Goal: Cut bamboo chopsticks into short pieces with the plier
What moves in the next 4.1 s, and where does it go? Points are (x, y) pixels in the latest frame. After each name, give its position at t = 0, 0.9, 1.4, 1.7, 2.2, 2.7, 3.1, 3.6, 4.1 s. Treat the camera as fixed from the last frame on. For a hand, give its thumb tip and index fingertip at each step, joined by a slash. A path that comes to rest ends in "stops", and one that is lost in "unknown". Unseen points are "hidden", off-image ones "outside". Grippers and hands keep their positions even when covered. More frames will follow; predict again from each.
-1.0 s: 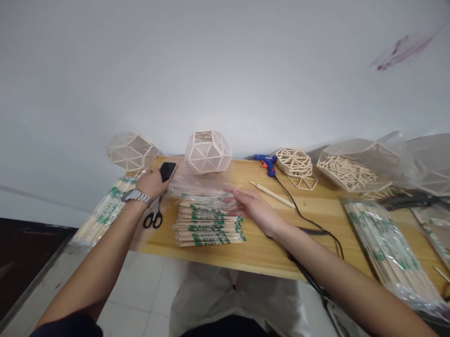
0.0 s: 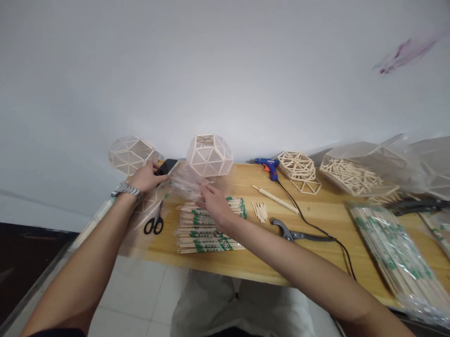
right hand: (201, 186)/(193, 182) (256, 220)/(247, 219) (261, 205)/(254, 205) (269, 200)/(261, 198) (271, 196)/(265, 195) (270, 192)/(263, 190) (268, 191)/(263, 189) (272, 189)/(267, 187) (272, 191)/(266, 189)

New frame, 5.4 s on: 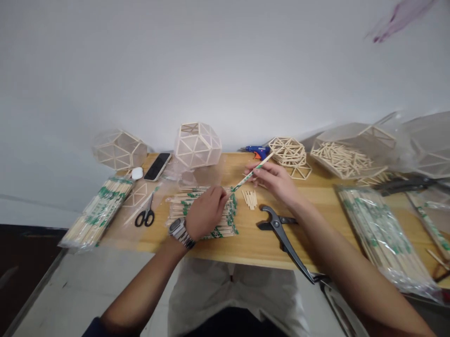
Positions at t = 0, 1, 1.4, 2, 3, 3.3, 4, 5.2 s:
pile of wrapped chopsticks: (200, 213) (193, 212) (189, 214) stops
green-printed chopstick wrapper: (250, 174) (266, 180) (267, 180) (265, 179) (256, 165) (254, 167) (254, 168) (252, 163)
left hand: (227, 195)/(226, 199) (230, 211)/(225, 188) (231, 203)/(227, 198) (225, 196)/(226, 192) (244, 171)/(242, 178) (244, 172)/(241, 180) (243, 173)/(239, 181) (238, 166)/(238, 174)
right hand: (253, 169)/(247, 170) (270, 157)/(264, 165) (270, 158)/(264, 166) (266, 160)/(261, 167) (271, 158)/(268, 160) (266, 161)/(263, 166) (262, 164)/(259, 170) (360, 145)/(337, 156)

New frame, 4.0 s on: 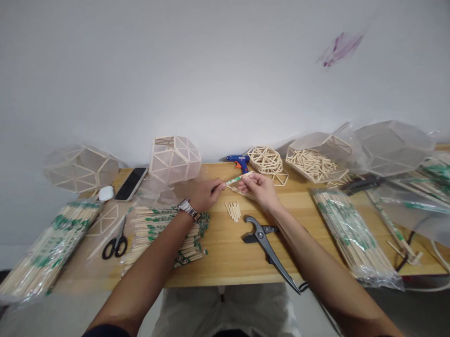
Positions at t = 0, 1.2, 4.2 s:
bamboo chopstick: hidden (281, 168) (242, 200)
bamboo chopstick: hidden (280, 170) (237, 204)
left hand: (225, 186)/(222, 193) (219, 178)/(220, 186) (227, 185)/(228, 182)
right hand: (242, 176)/(241, 181) (325, 153)/(308, 164) (208, 168)/(212, 181)

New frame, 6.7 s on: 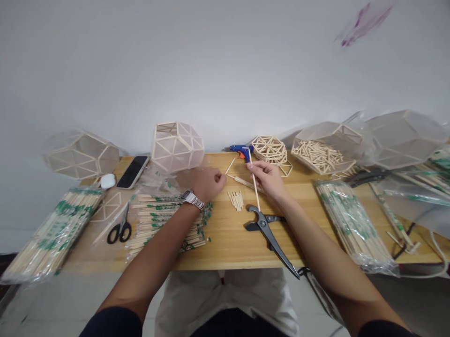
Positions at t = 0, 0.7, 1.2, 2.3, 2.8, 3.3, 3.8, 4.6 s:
black cutting pliers: (262, 223) (262, 223) (263, 224) (232, 166) (226, 159) (235, 165) (233, 165) (236, 167)
bamboo chopstick: (254, 180) (270, 180) (279, 197) (245, 159) (256, 178) (257, 176) (253, 174) (257, 177)
left hand: (224, 175)/(219, 183) (227, 174)/(227, 177) (227, 175)/(227, 177) (232, 193)/(237, 163) (226, 168)/(225, 166) (227, 175)/(227, 168) (227, 175)/(226, 170) (229, 178)/(230, 169)
right hand: (247, 164)/(246, 168) (270, 153)/(264, 163) (261, 231)/(272, 223) (226, 166)/(244, 169) (248, 164)/(246, 163) (248, 168)/(246, 166) (241, 164)/(242, 170) (246, 168)/(241, 171)

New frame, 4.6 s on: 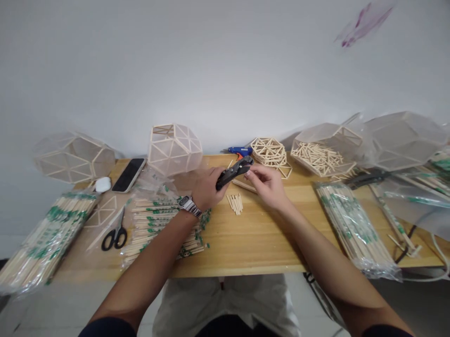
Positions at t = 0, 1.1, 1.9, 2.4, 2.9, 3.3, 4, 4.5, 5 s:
left hand: (228, 181)/(229, 172) (230, 181)/(229, 175) (228, 182)/(226, 181) stops
right hand: (245, 171)/(240, 174) (246, 172)/(241, 174) (245, 172)/(245, 179) (246, 172)/(249, 184) (246, 171)/(247, 181) (244, 172)/(245, 172) (246, 173)/(248, 177) stops

